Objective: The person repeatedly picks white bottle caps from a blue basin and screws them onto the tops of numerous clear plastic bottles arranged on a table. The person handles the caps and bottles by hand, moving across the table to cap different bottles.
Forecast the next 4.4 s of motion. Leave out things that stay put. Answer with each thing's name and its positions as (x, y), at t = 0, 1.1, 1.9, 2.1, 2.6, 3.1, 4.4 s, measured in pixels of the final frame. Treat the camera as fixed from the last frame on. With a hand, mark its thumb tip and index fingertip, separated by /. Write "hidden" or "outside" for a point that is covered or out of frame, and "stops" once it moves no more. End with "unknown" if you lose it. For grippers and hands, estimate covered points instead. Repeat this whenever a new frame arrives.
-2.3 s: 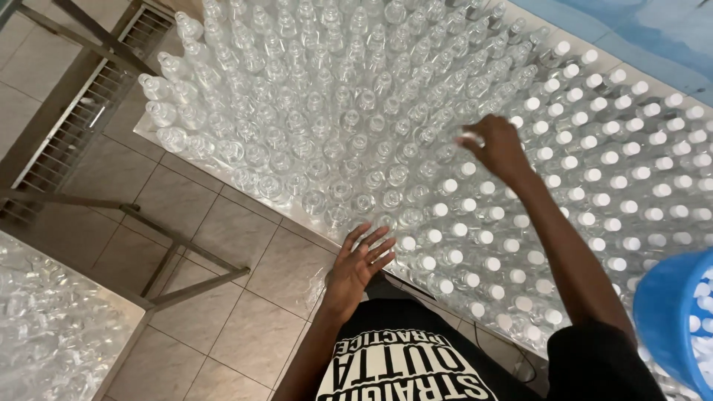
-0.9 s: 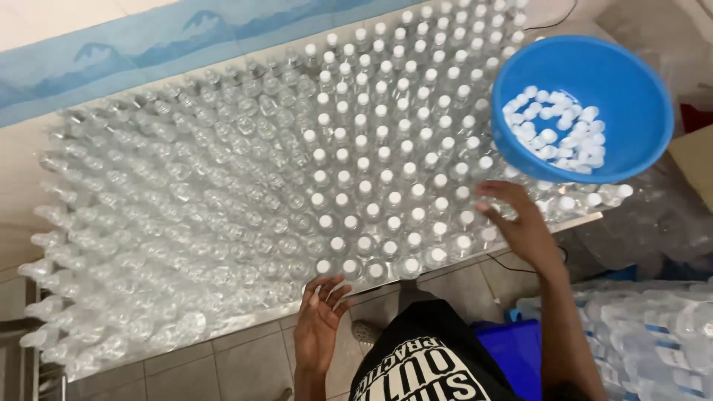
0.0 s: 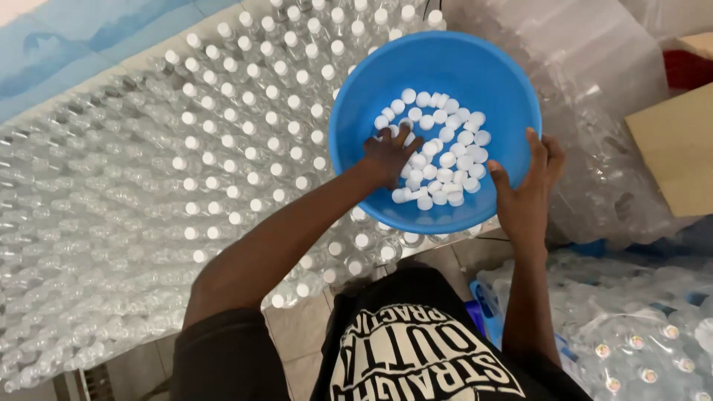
handful of white bottle caps: hidden (447, 167) (370, 202) (311, 258) (156, 374) (134, 392) (66, 335)
white bottle cap: hidden hidden hidden (301, 262) (173, 319) (155, 154) (165, 147)
left hand: (388, 186)/(422, 138) (443, 179)/(447, 155) (368, 167)/(375, 161) (300, 231)/(304, 225) (139, 357)/(149, 351) (120, 381)/(130, 374) (54, 313)/(71, 313)
right hand: (492, 160)/(528, 131) (501, 156)/(512, 140) (368, 216)/(364, 191) (288, 272)/(295, 256) (180, 305)/(172, 307) (150, 149)/(158, 145) (88, 180)/(99, 160)

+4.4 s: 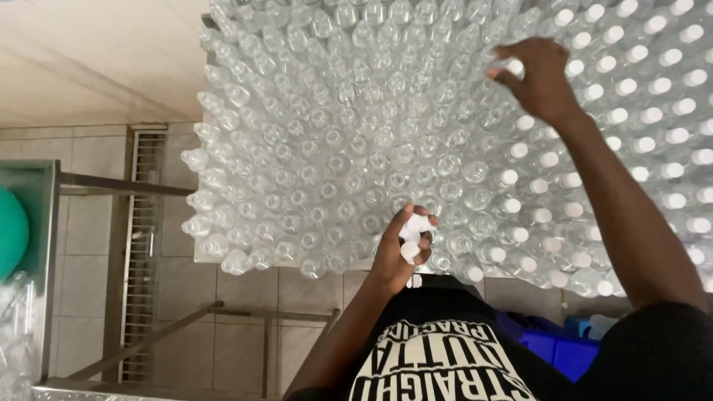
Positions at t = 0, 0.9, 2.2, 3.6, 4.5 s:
handful of white bottle caps: (413, 237) (430, 218) (463, 182) (456, 176) (421, 187)
white bottle cap: (514, 68) (526, 42) (535, 7) stops
white bottle cap: hidden hidden (462, 155) (522, 38) outside
left hand: (410, 207)/(424, 215) (418, 189)/(443, 193) (445, 143)/(481, 148) (456, 146)/(464, 154) (410, 162)/(422, 167)
right hand: (488, 71)/(493, 54) (516, 41)/(524, 32) (466, 154)/(459, 146) (505, 44)/(497, 37) outside

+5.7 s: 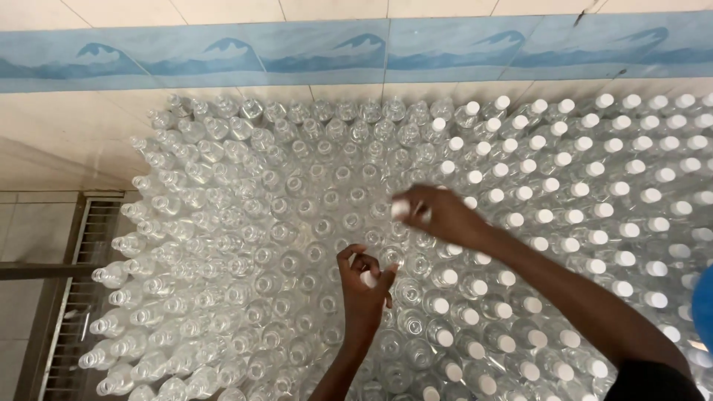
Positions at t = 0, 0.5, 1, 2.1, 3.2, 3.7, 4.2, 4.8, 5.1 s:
handful of white bottle caps: (368, 276) (337, 336) (360, 306) (355, 326) hidden hidden hidden hidden hidden
white bottle cap: (400, 208) (447, 93) (445, 98) (422, 102) stops
white bottle cap: hidden hidden hidden hidden (349, 311) (388, 221) (411, 122) stops
white bottle cap: hidden hidden hidden hidden hidden (359, 330) (318, 343) (320, 320) (330, 308)
left hand: (393, 268)/(366, 249) (339, 315)/(337, 304) (357, 281)/(373, 268) (346, 309)/(357, 303) (347, 311)/(349, 302) (365, 332)/(366, 308) (323, 348)/(312, 333) (318, 314)/(326, 304) (327, 306)/(334, 287)
right hand: (401, 217)/(391, 200) (436, 96)/(441, 96) (443, 98)/(443, 95) (418, 94)/(423, 98) (376, 224)/(354, 201) (392, 232)/(382, 217) (399, 126)/(406, 119) (407, 123)/(409, 120) (395, 139)/(403, 112)

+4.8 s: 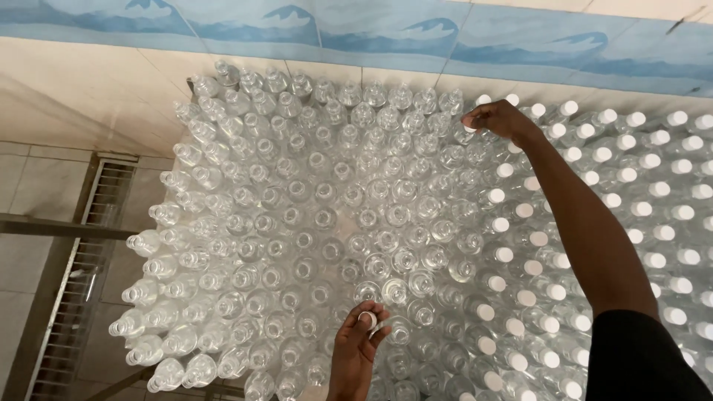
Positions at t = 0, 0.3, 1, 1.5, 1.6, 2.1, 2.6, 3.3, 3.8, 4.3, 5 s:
white bottle cap: (367, 321) (380, 310) (487, 163) (482, 143) (482, 144) hidden hidden hidden hidden hidden hidden
left hand: (365, 315)/(372, 305) (378, 308)/(382, 289) (374, 334)/(386, 312) (305, 334)/(316, 323) (304, 334)/(314, 323) (327, 345)/(335, 338) (461, 359)/(472, 351) outside outside outside outside
right hand: (465, 123)/(465, 120) (459, 140)/(466, 112) (471, 166)/(482, 151) (481, 141)/(476, 140) (479, 143)/(477, 141) (480, 152)/(488, 123) outside outside outside outside outside

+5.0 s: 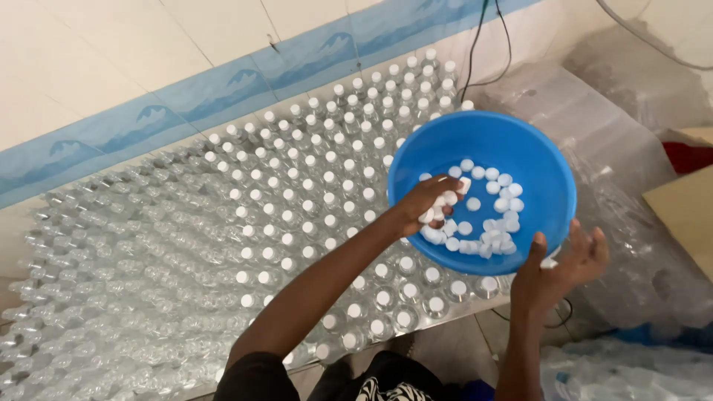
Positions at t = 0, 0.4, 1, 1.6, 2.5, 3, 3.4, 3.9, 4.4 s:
handful of white bottle caps: (441, 206) (332, 305) outside outside (117, 380) (135, 381) (123, 392) outside outside
white bottle cap: hidden (351, 272) (201, 278) (202, 191) stops
white bottle cap: hidden hidden hidden hidden hidden (113, 352) (149, 292) (202, 218) (213, 216)
left hand: (464, 185)/(462, 187) (348, 274)/(351, 277) outside/(98, 395) outside (105, 352)/(131, 353) (121, 347)/(158, 341) (110, 360)/(139, 359) (98, 391)/(126, 393) (101, 377)/(121, 390)
right hand: (539, 235)/(574, 226) (361, 279)/(359, 257) (200, 283)/(217, 257) (197, 196)/(210, 186) (185, 229)/(177, 214) (121, 359)/(111, 347) (163, 296)/(159, 285) (203, 218)/(217, 215) (220, 209)/(222, 214)

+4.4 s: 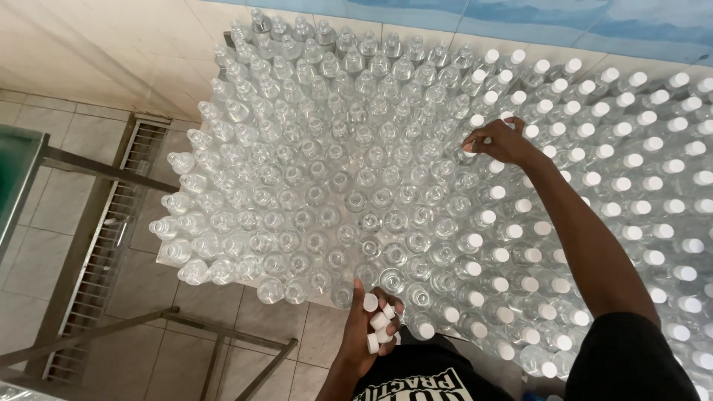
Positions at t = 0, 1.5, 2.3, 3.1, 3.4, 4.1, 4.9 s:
handful of white bottle caps: (379, 322) (379, 319) (406, 301) (399, 317) (369, 326) (382, 307) (405, 300)
white bottle cap: hidden hidden hidden (458, 223) (469, 202) (469, 199) (476, 239)
left hand: (357, 280)/(383, 309) (386, 293)/(395, 282) (408, 270)/(424, 260) (409, 281)/(420, 279) (370, 289)/(380, 290) (377, 270)/(390, 277) (400, 290)/(403, 284)
right hand: (472, 143)/(465, 148) (466, 184)/(475, 170) (467, 188)/(465, 171) (456, 233)/(451, 212) (460, 213)/(463, 193) (469, 199)/(463, 193) (466, 277)/(467, 254)

